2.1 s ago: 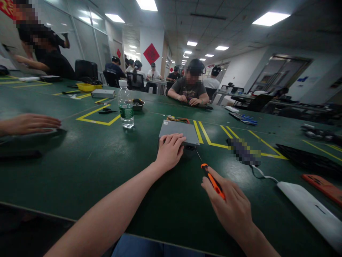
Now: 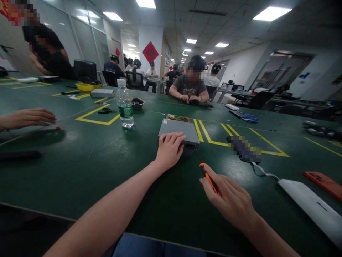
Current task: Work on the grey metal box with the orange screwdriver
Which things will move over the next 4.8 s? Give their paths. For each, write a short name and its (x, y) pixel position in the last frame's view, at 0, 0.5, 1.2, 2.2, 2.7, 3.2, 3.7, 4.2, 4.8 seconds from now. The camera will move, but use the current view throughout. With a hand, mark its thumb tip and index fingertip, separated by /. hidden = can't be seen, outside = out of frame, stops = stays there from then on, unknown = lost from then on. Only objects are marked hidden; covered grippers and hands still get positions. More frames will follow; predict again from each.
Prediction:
orange and black screwdriver: (207, 175) (206, 176) (206, 176) (193, 173) (196, 175) (192, 174) stops
right hand: (206, 182)/(202, 183) (205, 191)/(201, 188) (202, 184)/(204, 184) (190, 182)/(187, 178) (191, 190)/(193, 177) (190, 188)/(189, 182) (189, 189)/(187, 183) (189, 190)/(183, 184) (189, 190)/(189, 184)

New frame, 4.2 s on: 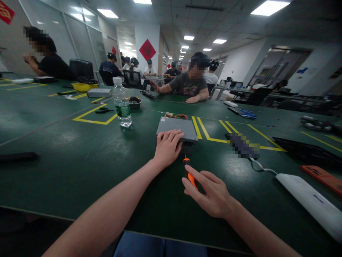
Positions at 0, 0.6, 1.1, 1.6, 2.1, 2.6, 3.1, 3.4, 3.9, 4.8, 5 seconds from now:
right hand: (188, 187)/(181, 182) (187, 186)/(187, 181) (187, 187)/(186, 183) (187, 186)/(188, 181) (187, 187)/(187, 182) (186, 185)/(187, 180) (185, 186)/(182, 180) (184, 187)/(185, 181) (185, 185)/(186, 181) (188, 178)/(189, 179) (189, 176)/(193, 182)

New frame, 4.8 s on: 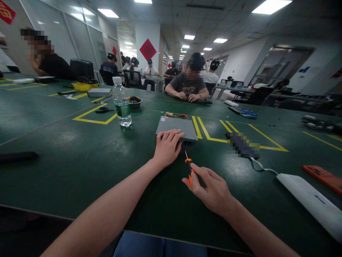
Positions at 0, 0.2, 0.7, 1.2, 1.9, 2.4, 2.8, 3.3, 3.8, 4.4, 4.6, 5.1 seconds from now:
orange and black screwdriver: (191, 170) (192, 170) (197, 169) (210, 173) (203, 173) (204, 174) (209, 173) stops
right hand: (187, 178)/(188, 179) (189, 176)/(192, 182) (196, 176)/(197, 175) (209, 177)/(209, 176) (206, 181)/(200, 175) (205, 180)/(204, 176) (204, 181)/(205, 176) (206, 181)/(204, 175) (206, 180)/(205, 174) (208, 182)/(201, 174) (209, 181)/(202, 176) (206, 181)/(201, 177)

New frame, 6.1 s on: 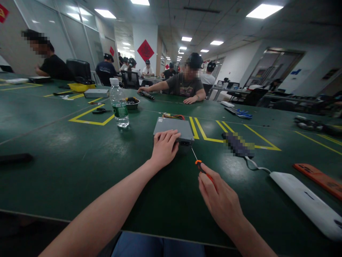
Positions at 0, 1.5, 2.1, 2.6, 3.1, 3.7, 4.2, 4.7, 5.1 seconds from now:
orange and black screwdriver: (203, 172) (206, 170) (195, 168) (191, 168) (192, 168) (190, 169) (186, 170) (186, 170) (184, 171)
right hand: (203, 181)/(197, 175) (205, 177)/(203, 173) (197, 177)/(191, 173) (194, 177)/(187, 175) (188, 177)/(187, 172) (190, 180)/(185, 176) (186, 182)/(181, 176) (183, 190)/(179, 177) (181, 191)/(180, 175)

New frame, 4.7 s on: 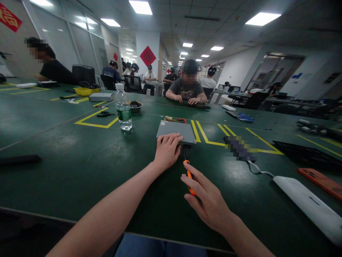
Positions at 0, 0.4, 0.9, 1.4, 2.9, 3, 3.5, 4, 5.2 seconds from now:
right hand: (186, 192)/(181, 179) (184, 193)/(183, 178) (182, 194)/(183, 182) (183, 195)/(182, 180) (185, 196)/(183, 180) (185, 194)/(187, 179) (194, 194)/(186, 177) (192, 198)/(183, 179) (184, 198)/(181, 181)

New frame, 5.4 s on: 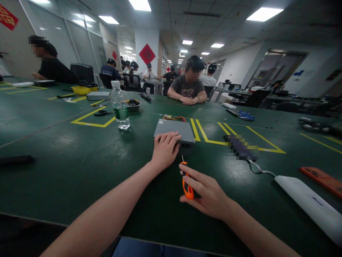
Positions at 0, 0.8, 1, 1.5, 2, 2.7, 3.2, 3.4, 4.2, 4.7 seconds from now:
orange and black screwdriver: (185, 176) (202, 176) (203, 176) (199, 175) (197, 176) (199, 175) (199, 175) (198, 173) (196, 174) (195, 174)
right hand: (183, 199)/(182, 180) (202, 192)/(197, 182) (203, 192)/(197, 180) (199, 195)/(197, 180) (196, 193)/(191, 181) (195, 195)/(193, 182) (196, 193)/(196, 183) (200, 194)/(192, 179) (198, 194)/(192, 181) (194, 194)/(191, 183)

